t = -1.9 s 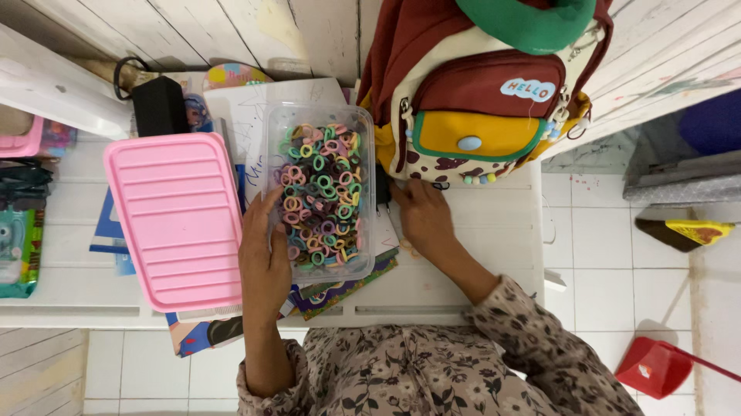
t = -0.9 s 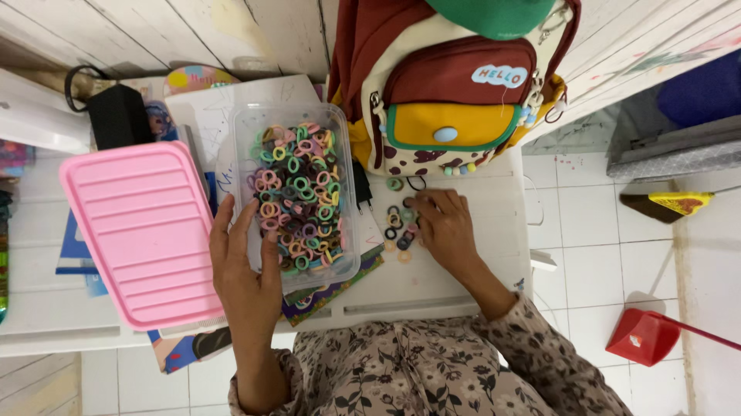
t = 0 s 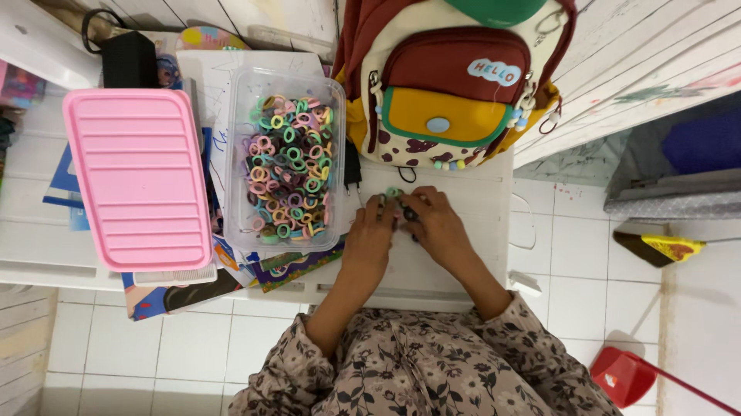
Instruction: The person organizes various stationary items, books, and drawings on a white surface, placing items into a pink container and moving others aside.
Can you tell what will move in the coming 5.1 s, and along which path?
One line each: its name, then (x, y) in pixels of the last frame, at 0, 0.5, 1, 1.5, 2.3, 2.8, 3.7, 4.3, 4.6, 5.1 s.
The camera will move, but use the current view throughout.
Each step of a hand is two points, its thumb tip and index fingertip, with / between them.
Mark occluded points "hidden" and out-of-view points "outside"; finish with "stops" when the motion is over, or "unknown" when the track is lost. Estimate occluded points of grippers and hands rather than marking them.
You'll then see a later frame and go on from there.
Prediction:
small green hair tie: (393, 192) (393, 192) (393, 192) (393, 192) (393, 192) (393, 192) (393, 192) (393, 192) (405, 192) (425, 193)
left hand: (385, 245)/(390, 203) (395, 233)/(397, 218) (280, 206)/(266, 182) (386, 260)/(386, 217) (385, 217)/(384, 209) (372, 234)/(377, 223) (379, 234)/(381, 203) (369, 220)/(376, 203) stops
right hand: (407, 229)/(402, 197) (406, 217)/(403, 210) (323, 193)/(305, 170) (390, 198)/(373, 181) (399, 216)/(397, 207) (408, 192)/(403, 181) (390, 213)/(382, 194) (424, 202)/(414, 195) (409, 202)/(403, 191) (432, 200)/(423, 187)

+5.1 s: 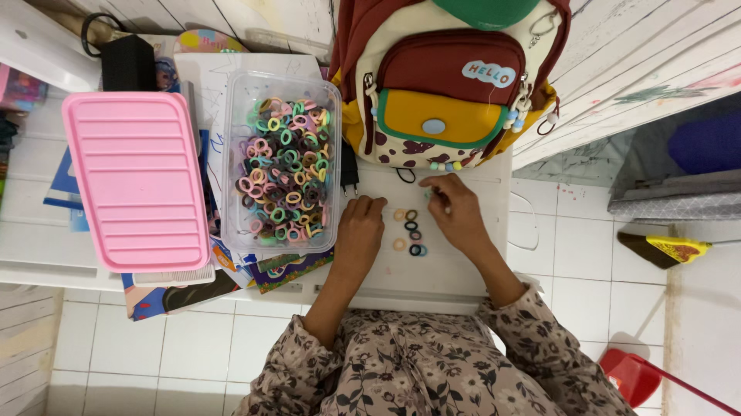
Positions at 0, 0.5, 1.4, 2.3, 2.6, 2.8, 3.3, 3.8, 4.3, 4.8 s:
bunch of small dark hair ties: (413, 232) (413, 232) (413, 232) (421, 244) (423, 242) (438, 231) (403, 251) (404, 226) (300, 158) hidden
left hand: (377, 221)/(384, 202) (397, 223)/(404, 209) (406, 226)/(403, 209) (409, 242)/(410, 228) (407, 240)/(404, 233) (403, 243)/(398, 237) (399, 248)/(396, 240) (403, 226)/(401, 217) (277, 213)/(294, 179) (282, 186)/(279, 158)
right hand: (435, 201)/(426, 187) (419, 210)/(415, 202) (356, 187)/(331, 172) (420, 253)/(417, 227) (423, 238)/(417, 226) (437, 228)/(428, 219) (410, 241)/(406, 234) (414, 214)/(409, 207) (347, 160)/(323, 156) (313, 154)/(311, 145)

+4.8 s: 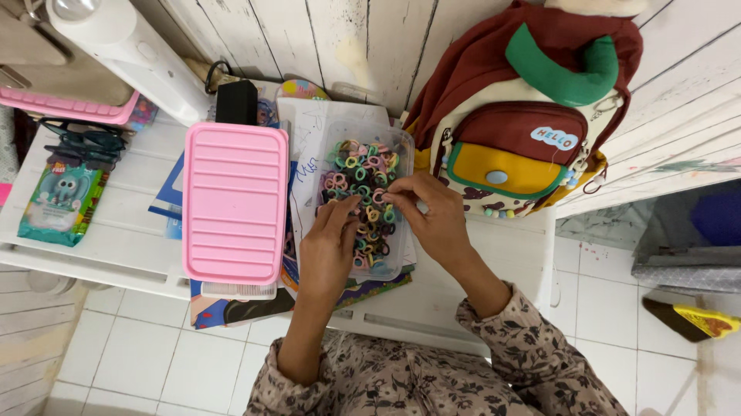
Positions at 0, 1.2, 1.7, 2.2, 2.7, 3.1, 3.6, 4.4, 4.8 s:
pink ribbed plastic lid: (235, 203) (235, 203) (236, 201) (246, 222) (416, 271) (489, 299) (521, 306) (500, 305) (492, 304)
clear plastic box of hair ties: (364, 202) (364, 202) (365, 200) (413, 258) (490, 319) (513, 309) (489, 303) (488, 300) (482, 300)
left hand: (355, 221)/(358, 197) (369, 217)/(360, 211) (251, 208)/(199, 185) (218, 231)/(174, 202) (376, 284)/(352, 247) (454, 306)/(425, 269) (446, 258)/(437, 234) (445, 257)/(440, 243) (437, 253)/(437, 241)
right hand: (388, 197)/(388, 189) (408, 203)/(400, 193) (399, 227)/(410, 190) (453, 277)/(456, 240) (515, 317)/(513, 283) (558, 298)/(558, 265) (556, 279)/(550, 258) (531, 267)/(528, 250) (530, 282)/(528, 261)

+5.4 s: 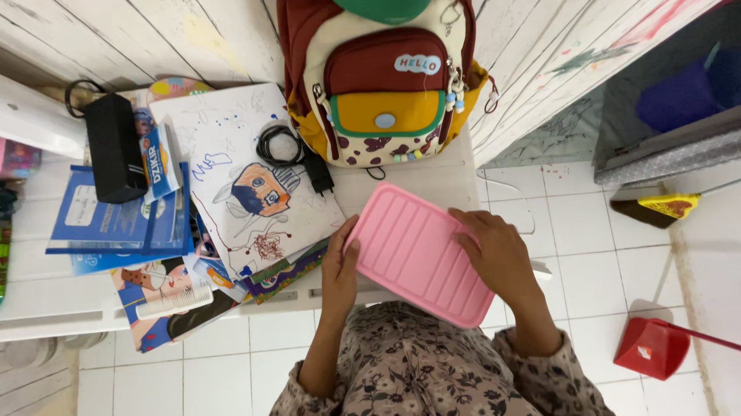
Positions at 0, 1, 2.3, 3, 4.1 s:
pink ribbed plastic lid: (421, 254) (430, 231) (430, 228) (423, 228) (419, 230)
left hand: (356, 242)/(356, 219) (367, 253)/(355, 227) (370, 278)/(363, 220) (371, 278)/(354, 210) (358, 229)/(340, 197)
right hand: (457, 234)/(454, 209) (486, 212)/(494, 184) (486, 219)/(488, 196) (482, 207)/(473, 189) (477, 202)/(467, 183)

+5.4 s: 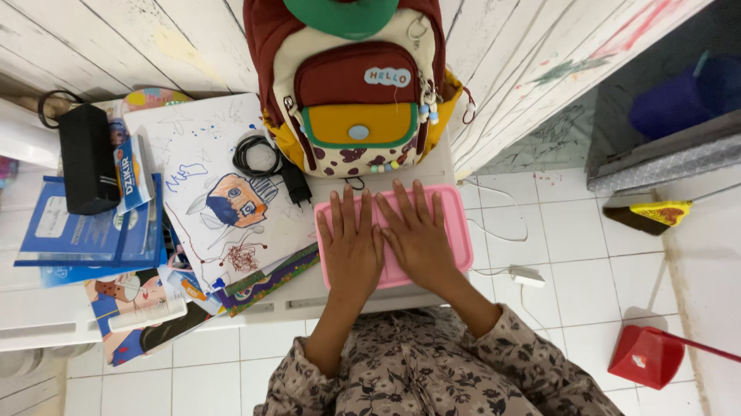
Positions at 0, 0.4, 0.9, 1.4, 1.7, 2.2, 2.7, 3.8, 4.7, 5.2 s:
pink ribbed plastic lid: (394, 238) (387, 237) (382, 239) (389, 235) (390, 235) (390, 224) (384, 235) (316, 321) (31, 360) outside
clear plastic box of hair ties: hidden hidden hidden hidden hidden hidden hidden (306, 314) (32, 365) hidden
left hand: (377, 227)/(365, 193) (430, 220)/(420, 187) (417, 225)/(410, 193) (315, 210)/(320, 200) (314, 206)/(327, 210) (312, 198)/(311, 186) (359, 236)/(341, 204) (204, 337)/(215, 299) outside outside
right hand: (385, 230)/(381, 196) (429, 207)/(429, 176) (419, 208)/(420, 177) (352, 232)/(348, 192) (352, 228)/(349, 189) (356, 221)/(354, 180) (367, 244)/(360, 210) (372, 236)/(348, 230) (97, 324)/(138, 285) (7, 318)/(29, 266)

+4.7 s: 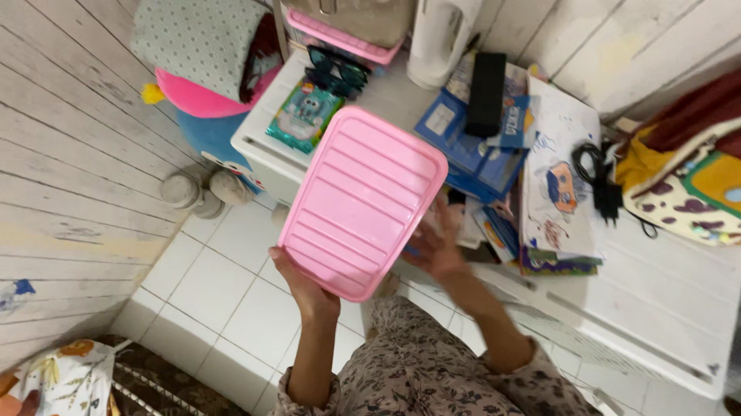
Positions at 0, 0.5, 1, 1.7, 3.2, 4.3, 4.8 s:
pink ribbed plastic lid: (362, 203) (352, 153) (382, 131) (383, 135) (383, 135) (365, 111) (285, 58)
clear plastic box of hair ties: (362, 207) hidden hidden hidden hidden (360, 104) (280, 53)
left hand: (272, 255)/(297, 229) (303, 154)/(314, 148) (345, 117)/(353, 109) (391, 108)/(401, 78) (372, 76)/(375, 82) (296, 113)/(298, 93) (237, 92)/(248, 87)
right hand: (435, 210)/(434, 200) (378, 167)/(395, 141) (386, 146)/(412, 137) (392, 110)/(413, 83) (372, 93)/(386, 64) (423, 58)/(429, 67) (346, 41)/(353, 42)

